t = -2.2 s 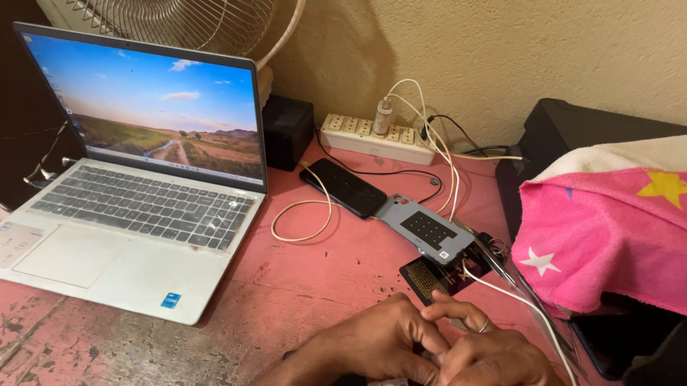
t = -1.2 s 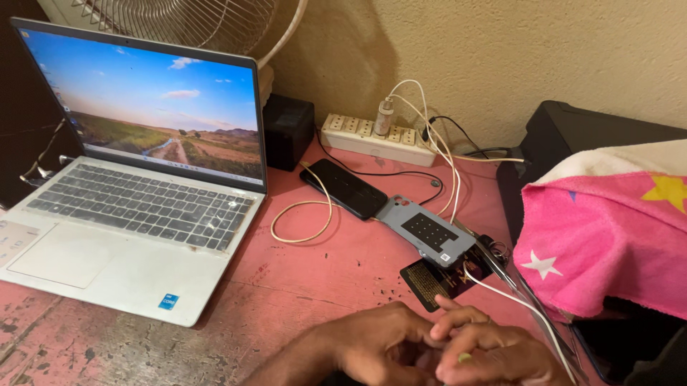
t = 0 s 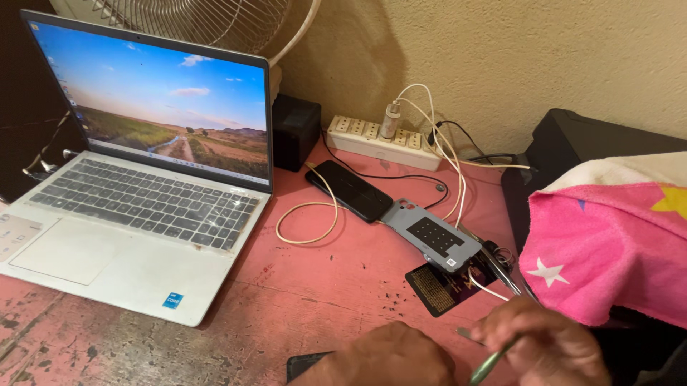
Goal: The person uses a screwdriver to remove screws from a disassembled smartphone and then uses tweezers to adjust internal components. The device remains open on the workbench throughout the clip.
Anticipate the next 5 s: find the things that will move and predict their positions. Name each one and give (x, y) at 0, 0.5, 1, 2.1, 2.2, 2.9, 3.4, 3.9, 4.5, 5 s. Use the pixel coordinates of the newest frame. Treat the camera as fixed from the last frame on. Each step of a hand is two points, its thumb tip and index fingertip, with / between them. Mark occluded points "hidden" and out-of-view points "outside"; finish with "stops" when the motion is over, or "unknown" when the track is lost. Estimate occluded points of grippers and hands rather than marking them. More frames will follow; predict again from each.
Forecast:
light green metal precision screwdriver: (488, 365) (487, 325) (456, 349) hidden hidden hidden hidden (460, 375) outside (467, 360)
dark blue smartphone with open back: (311, 369) (378, 368) (372, 376) hidden hidden hidden hidden (301, 366) hidden hidden
left hand: (419, 373)/(415, 367) (410, 308)/(401, 299) (401, 370)/(412, 370) outside/(472, 354) outside/(464, 372) outside outside outside outside outside/(409, 383)
right hand: (527, 346)/(512, 333) (516, 306)/(510, 282) (470, 333)/(465, 308) outside (450, 382)/outside outside outside outside outside outside

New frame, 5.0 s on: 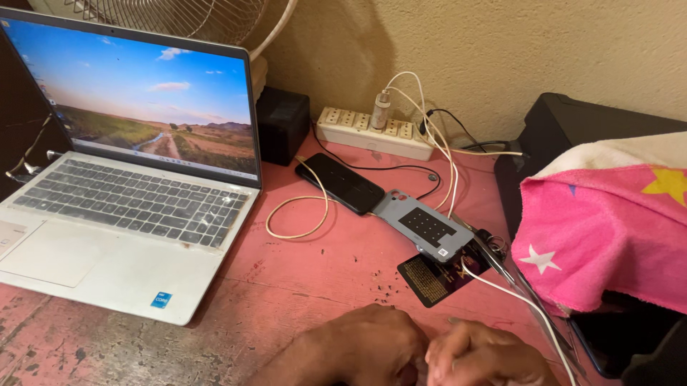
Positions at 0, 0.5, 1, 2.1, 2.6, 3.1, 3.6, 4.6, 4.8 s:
light green metal precision screwdriver: (462, 348) (471, 325) (450, 306) (491, 323) stops
dark blue smartphone with open back: hidden (336, 365) (375, 366) (369, 366) (412, 303) (395, 298) (405, 302) (440, 333) (442, 330)
left hand: (398, 383)/(404, 375) outside/(415, 381) (397, 311)/(385, 305) (327, 330)/(301, 293) (426, 313)/(376, 257) (418, 300)/(386, 270) (421, 312)/(393, 273) (476, 350)/(441, 278) (475, 352)/(441, 280)
right hand: (469, 385)/outside (501, 306)/(491, 289) (449, 316)/(441, 287) (402, 378)/(389, 318) (454, 354)/(404, 307) (447, 348)/(436, 332) outside/(425, 344) outside outside/(456, 380)

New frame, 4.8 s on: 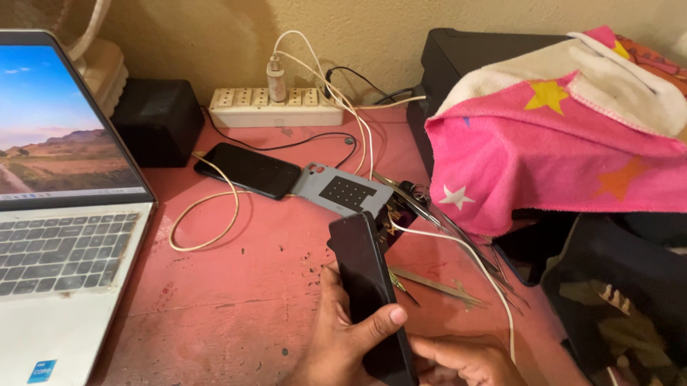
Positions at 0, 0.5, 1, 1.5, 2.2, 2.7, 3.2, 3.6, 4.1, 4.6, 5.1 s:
dark blue smartphone with open back: (370, 298) (368, 300) (381, 295) (378, 306) (393, 304) (391, 306) (448, 349) (430, 326) (402, 309) (363, 321) (363, 324)
left hand: (400, 313)/(362, 246) (378, 298)/(362, 254) (414, 302)/(373, 254) (400, 318)/(374, 262) (408, 343)/(384, 265) (428, 341)/(378, 257) (471, 362)/(393, 293) (424, 347)/(410, 266) (396, 299)/(341, 246) (372, 299)/(335, 247) (350, 265)/(332, 255)
right hand: (428, 385)/(405, 338) (426, 383)/(394, 329) outside/(403, 338) outside/(416, 347) outside/(414, 350) outside/(423, 348) (468, 374)/(445, 335) (480, 373)/(463, 334) (480, 359)/(466, 337) (441, 369)/(416, 351) (537, 305)/(538, 290)

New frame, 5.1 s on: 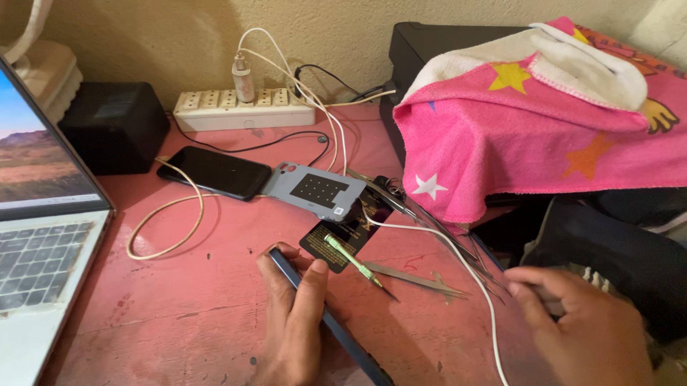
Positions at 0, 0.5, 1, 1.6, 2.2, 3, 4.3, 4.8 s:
dark blue smartphone with open back: (331, 320) (331, 319) (333, 318) (334, 320) (341, 318) (352, 323) (353, 317) (343, 317)
curved-tip steel tweezers: hidden hidden hidden hidden hidden hidden (409, 195) (534, 299)
left hand: (317, 258)/(300, 250) (322, 257)/(301, 249) (321, 259)/(306, 251) (323, 266)/(307, 252) (332, 259)/(303, 255) (354, 276)/(306, 246) (340, 264)/(307, 243) (339, 265)/(312, 255)
right hand: (514, 293)/(515, 278) (490, 260)/(485, 243) (464, 274)/(474, 265) (454, 291)/(441, 266) (450, 295)/(448, 279) outside (414, 211)/(420, 203) (466, 335)/(449, 317)

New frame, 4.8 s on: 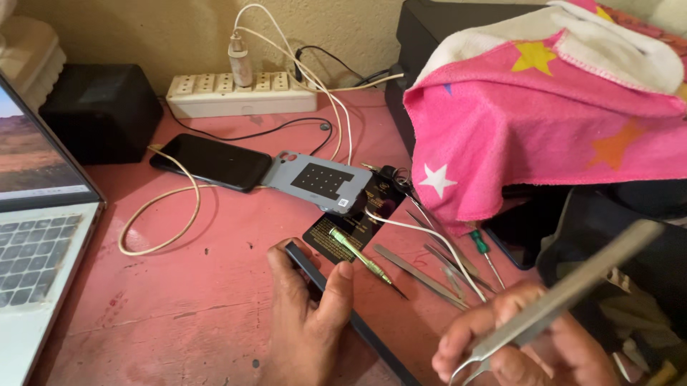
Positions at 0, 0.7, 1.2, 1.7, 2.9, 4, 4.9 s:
dark blue smartphone with open back: (352, 316) (360, 318) (363, 317) (368, 321) (373, 318) (381, 317) (385, 317)
curved-tip steel tweezers: (558, 301) hidden hidden hidden hidden hidden (469, 385)
left hand: (348, 263)/(318, 251) (359, 268)/(329, 244) (360, 268)/(327, 241) (358, 267)/(325, 249) (361, 270)/(334, 245) (371, 281)/(373, 269) (376, 280)/(373, 264)

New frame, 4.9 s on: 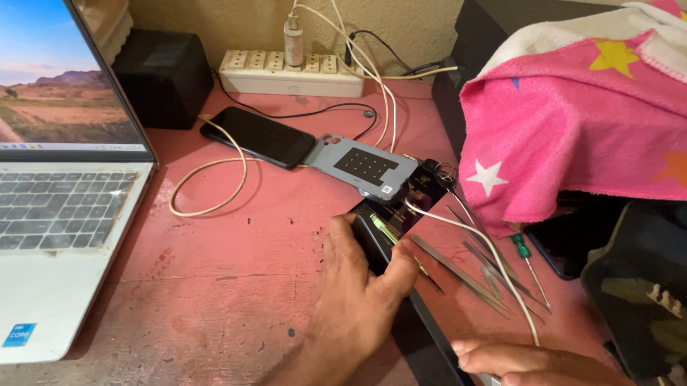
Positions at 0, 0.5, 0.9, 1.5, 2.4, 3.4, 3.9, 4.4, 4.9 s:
dark blue smartphone with open back: (413, 303) (409, 306) (409, 306) (412, 305) (403, 304) (355, 268) (354, 267) (341, 268) (333, 268)
curved-tip steel tweezers: (492, 381) (486, 379) (489, 380) (486, 379) (482, 376) (480, 346) (458, 344) (432, 266) (420, 271)
left hand: (408, 266)/(407, 250) (406, 268)/(406, 250) (407, 266)/(407, 251) (404, 265)/(406, 242) (392, 252)/(375, 231) (340, 210)/(322, 208) (337, 206)/(320, 203) (324, 206)/(319, 203) (316, 206)/(310, 194)
right hand: outside/(499, 372) outside/(505, 373) outside/(504, 374) outside/(506, 360) outside/(505, 374) (438, 347)/(448, 315) (426, 335)/(442, 309) (380, 253)/(391, 231) (379, 253)/(383, 237)

